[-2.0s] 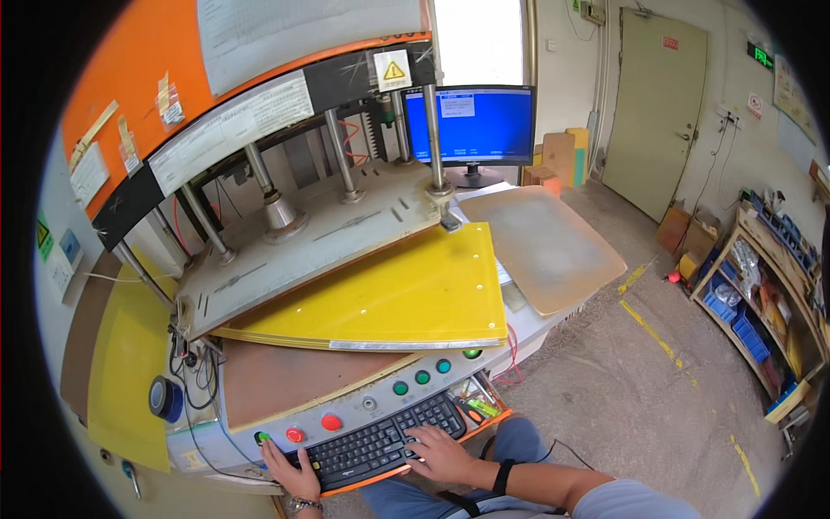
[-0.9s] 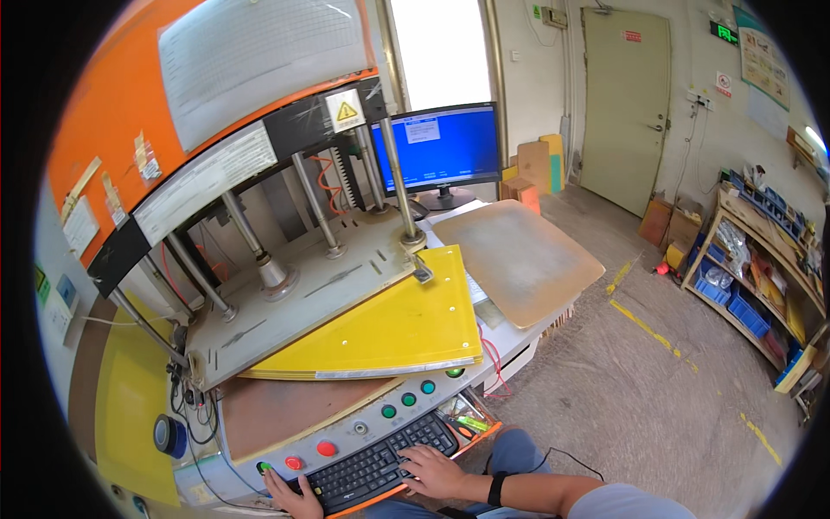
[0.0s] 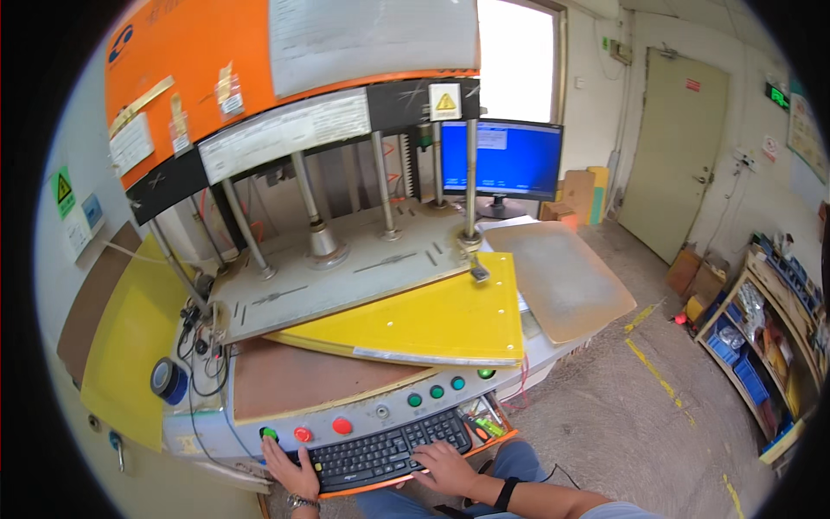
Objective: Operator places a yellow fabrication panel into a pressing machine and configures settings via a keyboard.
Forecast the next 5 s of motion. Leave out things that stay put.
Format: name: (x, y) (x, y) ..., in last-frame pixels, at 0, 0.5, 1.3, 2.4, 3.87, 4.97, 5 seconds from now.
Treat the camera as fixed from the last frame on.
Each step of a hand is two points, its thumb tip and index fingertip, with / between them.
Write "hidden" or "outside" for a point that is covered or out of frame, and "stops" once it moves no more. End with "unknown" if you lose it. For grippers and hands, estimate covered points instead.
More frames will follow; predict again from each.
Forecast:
left hand: (300, 455)/(266, 439) (299, 451)/(268, 439) (323, 472)/(305, 459) (329, 469)/(300, 452) (334, 467)/(307, 452) (328, 469)/(302, 455) (327, 469)/(302, 454)
right hand: (414, 476)/(413, 459) (413, 477)/(411, 461) (402, 471)/(403, 446) (405, 473)/(407, 452) (413, 471)/(416, 452) (492, 452)/(494, 434) (500, 450)/(501, 430)

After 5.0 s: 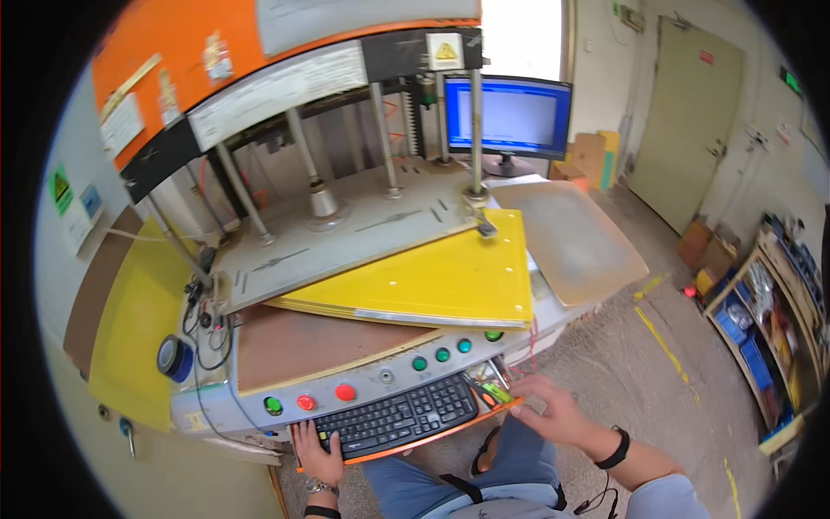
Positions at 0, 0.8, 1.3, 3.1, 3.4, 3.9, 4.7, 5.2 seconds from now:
right hand: (509, 419)/(510, 399) outside (499, 461)/(497, 445) (511, 434)/(513, 431) stops

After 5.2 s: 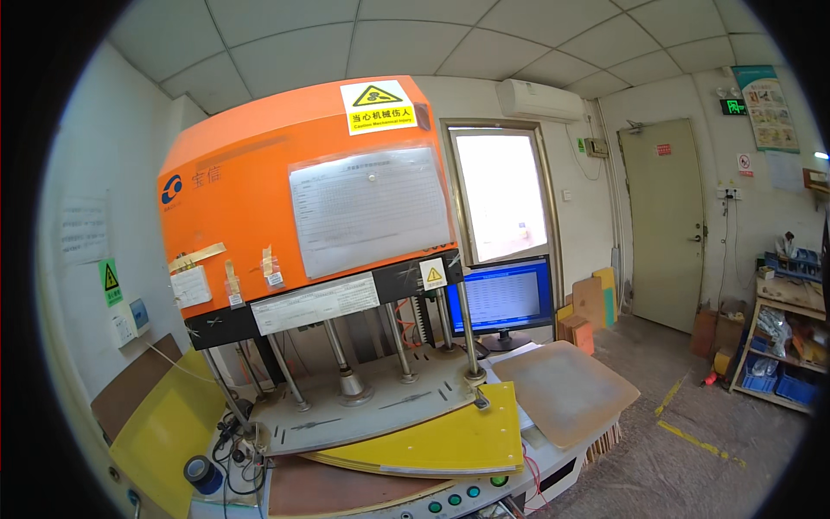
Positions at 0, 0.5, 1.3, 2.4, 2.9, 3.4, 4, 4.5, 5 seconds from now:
right hand: outside outside outside outside outside outside/(548, 515) (554, 507)/(549, 495) outside outside

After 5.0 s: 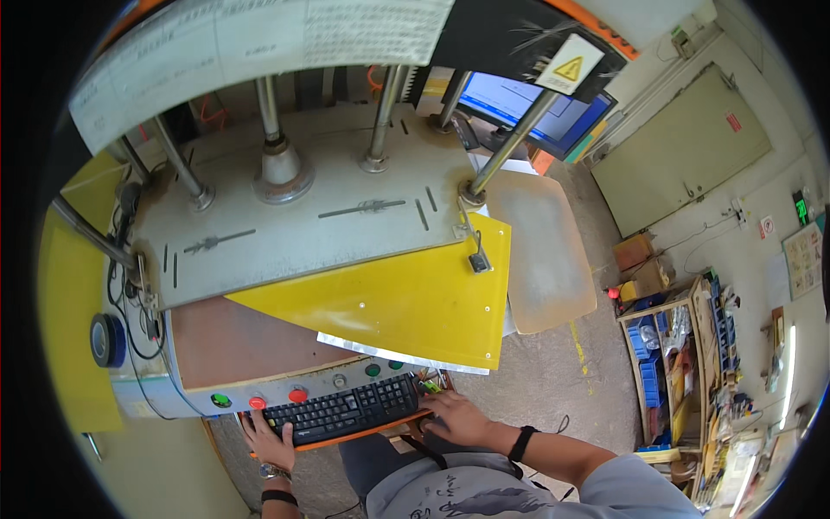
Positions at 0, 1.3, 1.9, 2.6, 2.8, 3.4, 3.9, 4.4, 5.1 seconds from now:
left hand: (288, 426)/(253, 407) (366, 427)/(343, 409) (367, 441)/(342, 426) (364, 447)/(338, 438) (363, 455)/(335, 449) (387, 460)/(360, 460) (353, 437)/(326, 440) (352, 433)/(328, 440) (343, 418)/(318, 424)
right hand: (430, 428)/(424, 405) (494, 395)/(490, 380) (542, 344)/(537, 328) (451, 367)/(427, 349) (458, 370)/(420, 349) (454, 375)/(413, 329) (465, 371)/(419, 331) (474, 367)/(429, 329) (468, 363)/(426, 328)

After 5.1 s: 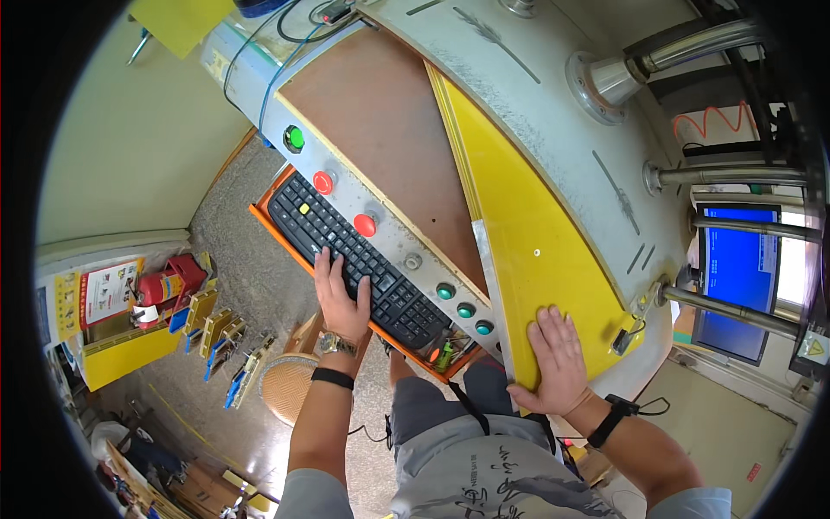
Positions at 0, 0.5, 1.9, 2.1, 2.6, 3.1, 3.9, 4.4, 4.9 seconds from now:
left hand: (363, 281)/(340, 258) (366, 266)/(343, 243) (366, 272)/(342, 243) (353, 276)/(324, 246) (355, 269)/(336, 246) (347, 231)/(320, 203) (317, 253)/(287, 237) (280, 369)/(301, 354) (331, 385)/(294, 364)
right hand: (511, 384)/(531, 326) (515, 387)/(535, 330) (502, 384)/(521, 323) (497, 388)/(512, 327) (517, 381)/(536, 327) (510, 382)/(528, 328) (500, 386)/(515, 327) (501, 388)/(516, 330) (508, 387)/(522, 331)

